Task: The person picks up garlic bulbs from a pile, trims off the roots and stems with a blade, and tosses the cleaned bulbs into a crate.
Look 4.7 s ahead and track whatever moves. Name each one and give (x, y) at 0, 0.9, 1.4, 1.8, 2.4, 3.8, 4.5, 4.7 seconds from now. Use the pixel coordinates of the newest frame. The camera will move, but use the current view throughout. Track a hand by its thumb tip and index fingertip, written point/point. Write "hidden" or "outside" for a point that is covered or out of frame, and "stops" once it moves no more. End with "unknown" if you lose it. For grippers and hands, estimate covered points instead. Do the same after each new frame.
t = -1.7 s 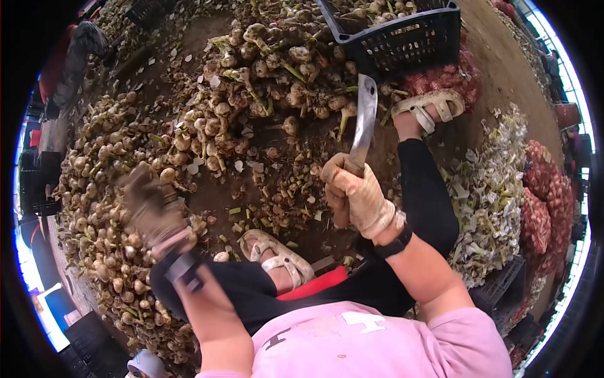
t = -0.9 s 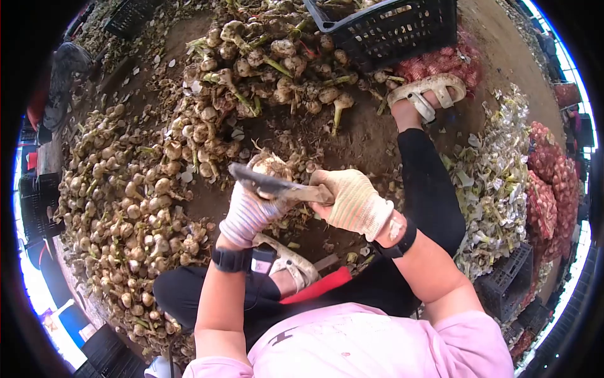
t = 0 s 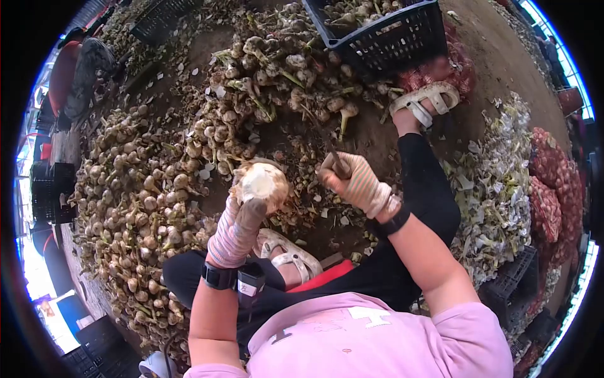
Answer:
curved steel knife: (327, 144) (333, 128) (361, 112) (347, 116) (376, 104) (318, 221) (327, 172) (304, 159)
garlic bulb with green stem: hidden hidden hidden (275, 163) hidden (298, 234) (226, 203) (222, 213)
left hand: (266, 205)/(262, 174) (195, 155)/(192, 148) (269, 103)/(257, 116) (281, 172)/(276, 172) (312, 190)/(301, 181) (312, 257)/(303, 216) (236, 224)/(221, 172) (183, 197)/(207, 210)
right hand: (321, 176)/(324, 177) (308, 170)/(310, 174) (323, 151)/(322, 157) (323, 156)/(324, 161) (343, 144)/(346, 145) (329, 200)/(325, 196) (313, 183)/(317, 185) (300, 199)/(302, 198)

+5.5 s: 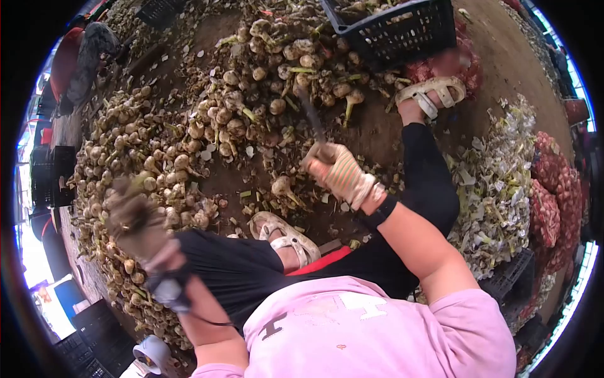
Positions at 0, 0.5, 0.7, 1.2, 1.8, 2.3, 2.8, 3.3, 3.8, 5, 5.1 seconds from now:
curved steel knife: (313, 121) (312, 120) (306, 123) (271, 200) (299, 158) (313, 144) (281, 206) (310, 188) (348, 165) (475, 278) (472, 279)
garlic bulb with thick stem: (281, 186) (281, 186) (280, 174) (270, 180) (297, 228) (228, 196) (198, 253) (147, 290) hidden hidden hidden
left hand: (105, 220)/(121, 193) (291, 192)/(266, 181) (287, 182)/(272, 171) (294, 207)/(286, 188) (318, 256)/(306, 209) (226, 212)/(229, 167) (180, 220)/(199, 202) (141, 253)/(147, 248) (125, 316)/(124, 304) (196, 252)/(200, 241) (189, 251)/(198, 243)
right hand: (307, 165)/(308, 168) (303, 160)/(304, 163) (305, 161)/(307, 163) (309, 202)/(303, 185) (323, 174)/(323, 166) (310, 173)/(310, 173) (267, 219)/(264, 208) (305, 205)/(305, 203) (321, 206)/(329, 212) (427, 302)/(421, 299) (425, 301)/(421, 301)

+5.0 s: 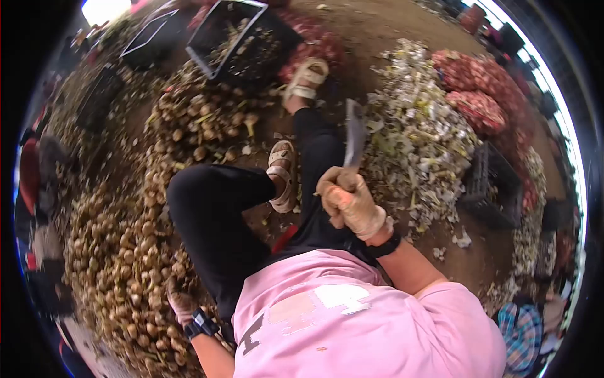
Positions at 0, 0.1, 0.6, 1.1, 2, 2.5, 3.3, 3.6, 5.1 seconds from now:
curved steel knife: (354, 144) (354, 147) (322, 143) (330, 151) (237, 64) (256, 3) (152, 135) (174, 152) (195, 165)
left hand: (174, 280)/(175, 273) (167, 279)/(174, 272) (173, 308)/(176, 306) (191, 296)/(192, 297) (221, 372)/(212, 369) (219, 345)/(217, 343) (142, 220)/(141, 220) (148, 213)/(140, 215) (149, 210)/(155, 204)
right hand: (327, 188)/(325, 193) (326, 190)/(327, 194) (295, 189)/(295, 195) (299, 180)/(310, 185) (191, 151)/(214, 158) (224, 47)/(228, 55) (163, 154)/(165, 154) (180, 166)/(180, 165) (204, 171)/(205, 169)

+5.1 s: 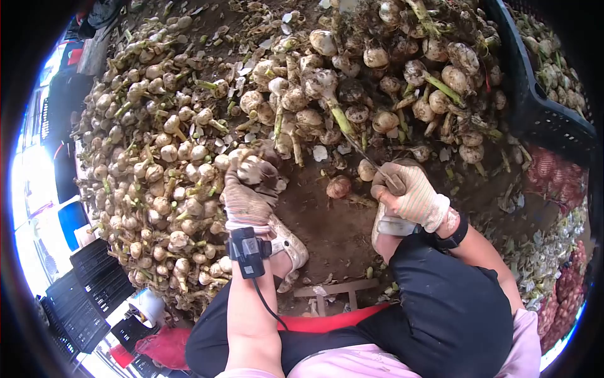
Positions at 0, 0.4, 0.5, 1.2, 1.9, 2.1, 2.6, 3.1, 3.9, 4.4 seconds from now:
curved steel knife: (370, 161) (420, 129) (424, 129) (394, 184) (363, 169) (356, 194) (368, 235) (395, 150) (397, 176) (374, 179)
garlic bulb with yellowish stem: (367, 170) (367, 170) (364, 172) (345, 184) (364, 185) (347, 177) (368, 213) hidden hidden hidden
reddish garlic bulb: (339, 187) (339, 187) (339, 187) (339, 187) (339, 187) (339, 187) (339, 187) (339, 187) (320, 199) (359, 190)
left hand: (230, 158)/(247, 151) (312, 169)/(317, 149) (368, 180)/(366, 159) (344, 199)/(347, 175) (367, 198)/(358, 169) (356, 209)/(343, 177) (383, 240)/(371, 197) (303, 191)/(308, 164) (338, 206)/(332, 177) (345, 211)/(326, 173)
right hand: (378, 193)/(381, 191) (402, 174)/(401, 170) (407, 172)/(406, 169) (406, 200)/(402, 185) (390, 200)/(391, 191) (393, 203)/(392, 185) (394, 207)/(388, 198) (398, 180)/(400, 172) (407, 196)/(404, 188) (391, 206)/(391, 199)

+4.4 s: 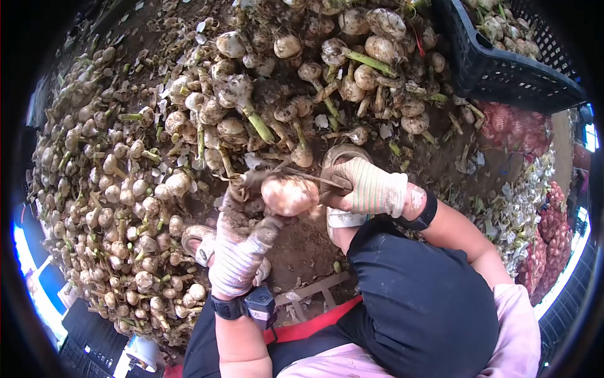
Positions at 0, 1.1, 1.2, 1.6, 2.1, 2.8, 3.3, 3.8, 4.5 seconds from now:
curved steel knife: (307, 177) (319, 244) (318, 170) (327, 142) (294, 144) (280, 224) (337, 144) (302, 168) (321, 148)
reddish garlic bulb: (289, 195) (303, 228) (313, 297) hidden hidden hidden hidden hidden hidden
white garlic bulb with long stem: (195, 101) (195, 101) (195, 101) (195, 101) (247, 144) (272, 197) (255, 224) (248, 219) hidden
garlic bulb: hidden hidden hidden hidden hidden (213, 139) (213, 139) (213, 139) (216, 154)
left hand: (274, 224)/(250, 185) (319, 244)/(306, 213) (290, 257)/(300, 236) (168, 157)/(164, 145) (253, 202)/(243, 170) (279, 214)/(272, 185) (253, 239)/(266, 201) (178, 211)/(189, 217) (226, 170)/(209, 145)
right hand: (331, 201)/(331, 194) (338, 204)/(328, 196) (342, 184)/(339, 174) (334, 174)/(334, 168) (323, 172)/(324, 165) (326, 204)/(323, 191) (348, 174)/(344, 164) (322, 196)/(322, 192) (327, 191)/(329, 190)

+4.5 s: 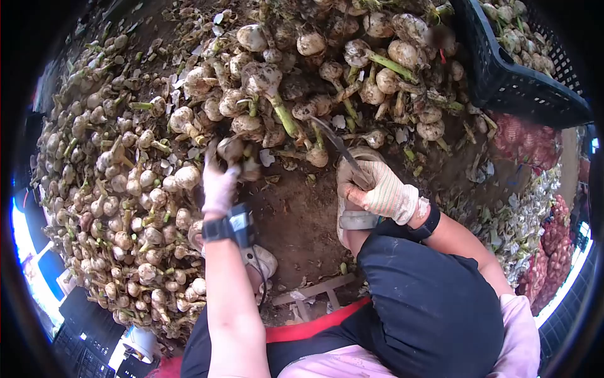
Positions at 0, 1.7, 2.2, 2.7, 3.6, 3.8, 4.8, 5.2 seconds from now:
curved steel knife: (340, 149) (352, 137) (353, 130) (300, 191) (307, 185) (302, 222) (329, 187) (364, 151)
garlic bulb: (229, 148) (115, 221) hidden hidden hidden hidden hidden hidden
garlic bulb: (250, 170) (250, 170) (271, 180) (284, 205) (282, 175) (279, 190) (308, 287) hidden
left hand: (240, 166)/(223, 139) (110, 241)/(108, 198) (257, 180)/(264, 164) (308, 210)/(301, 194) (291, 217)/(272, 191) (282, 223)/(277, 204) (330, 287)/(325, 246) (91, 212)/(99, 181)
right hand: (344, 193)/(345, 192) (350, 185)/(348, 185) (349, 182)/(348, 181) (333, 198)/(333, 187) (345, 203)/(340, 187) (350, 214)/(343, 193) (361, 192)/(352, 182) (359, 177)/(358, 173)

